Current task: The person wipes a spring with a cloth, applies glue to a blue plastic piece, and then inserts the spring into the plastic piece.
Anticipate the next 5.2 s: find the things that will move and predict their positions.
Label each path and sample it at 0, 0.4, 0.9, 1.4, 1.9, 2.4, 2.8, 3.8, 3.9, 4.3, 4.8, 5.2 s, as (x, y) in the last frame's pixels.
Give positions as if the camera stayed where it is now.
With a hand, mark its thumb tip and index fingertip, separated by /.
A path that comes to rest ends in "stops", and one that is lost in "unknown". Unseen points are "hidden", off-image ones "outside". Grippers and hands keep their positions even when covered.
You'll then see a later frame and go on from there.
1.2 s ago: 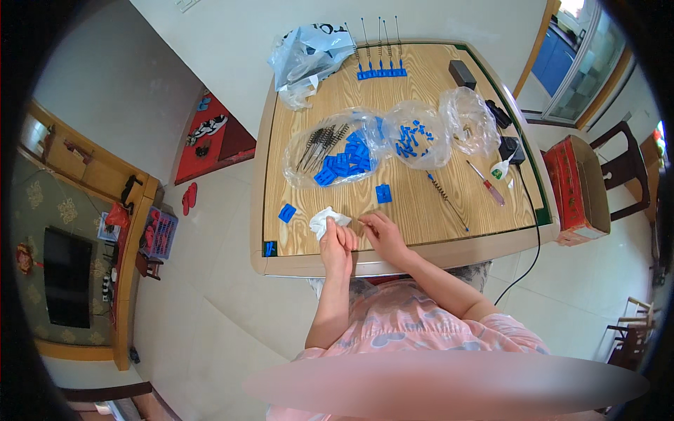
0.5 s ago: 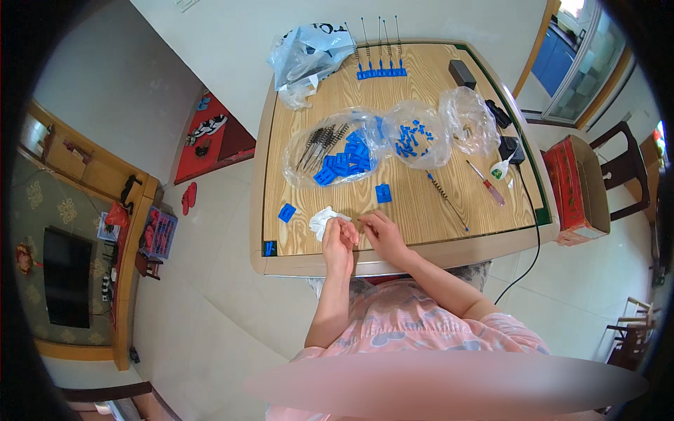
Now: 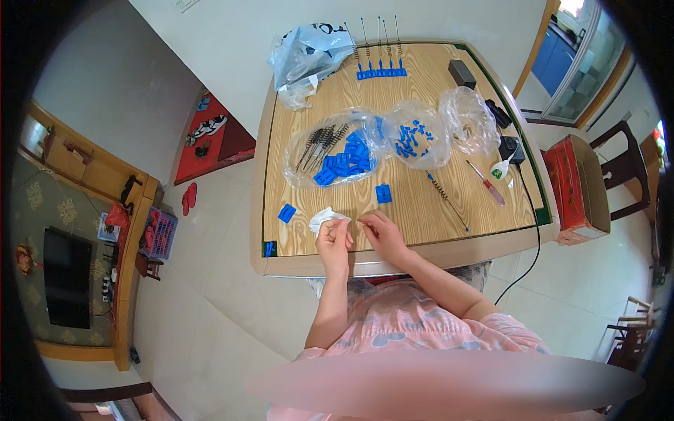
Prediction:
blue rectangular plastic piece: (383, 193) (383, 193) (383, 193) (383, 194) (379, 203) (375, 205) (375, 205) (362, 194) (365, 195) (363, 195) (356, 194) (353, 194)
small white glue bottle: (500, 169) (500, 169) (500, 169) (500, 169) (500, 169) (500, 169) (501, 168) (422, 215) (423, 214) (424, 210) (419, 213) (417, 215)
left hand: (346, 225)/(340, 220) (338, 233)/(331, 223) (340, 223)/(325, 214) (383, 194)/(375, 182) (381, 198)/(378, 194) (381, 208)/(380, 199) (382, 209)/(377, 198) (372, 197)/(359, 185) (375, 198)/(362, 186) (373, 199)/(363, 186) (365, 199)/(356, 185) (363, 199)/(354, 186)
right hand: (367, 227)/(363, 220) (367, 227)/(361, 220) (367, 228)/(364, 222) (396, 233)/(390, 227) (407, 235)/(401, 229) (477, 195)/(480, 187) (501, 175)/(511, 165) (424, 220)/(425, 210) (424, 221)/(425, 212) (425, 219)/(426, 208) (423, 220)/(423, 209) (422, 223)/(420, 211)

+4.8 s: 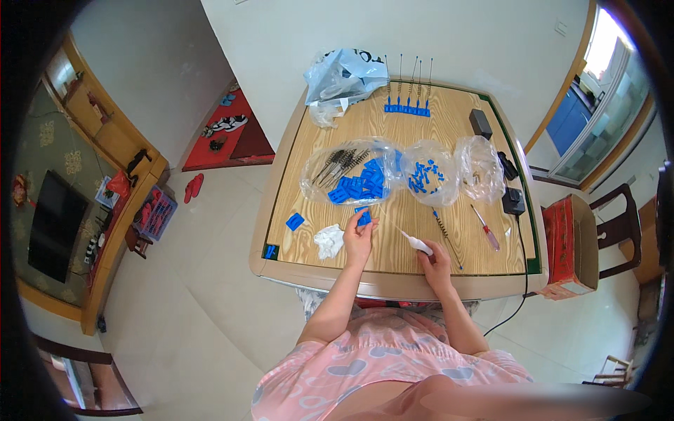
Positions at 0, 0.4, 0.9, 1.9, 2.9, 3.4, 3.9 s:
blue rectangular plastic piece: (363, 217) (361, 216) (360, 217) (373, 224) stops
small white glue bottle: (419, 245) (417, 247) (420, 246) (411, 228) stops
black and red zippered bag: (383, 304) (383, 304) (383, 304) (383, 304) (383, 304) (442, 324) (436, 323)
left hand: (371, 224)/(365, 209) (369, 224)/(363, 210) (368, 222)/(361, 209) (379, 231)/(375, 217) (395, 274)/(399, 262) (425, 329)/(438, 308) (418, 310)/(431, 298)
right hand: (421, 253)/(424, 243) (420, 255)/(421, 244) (421, 254)/(423, 246) (423, 297)/(425, 301) (472, 304)/(475, 309) (472, 340)/(473, 346) (437, 344)/(443, 301)

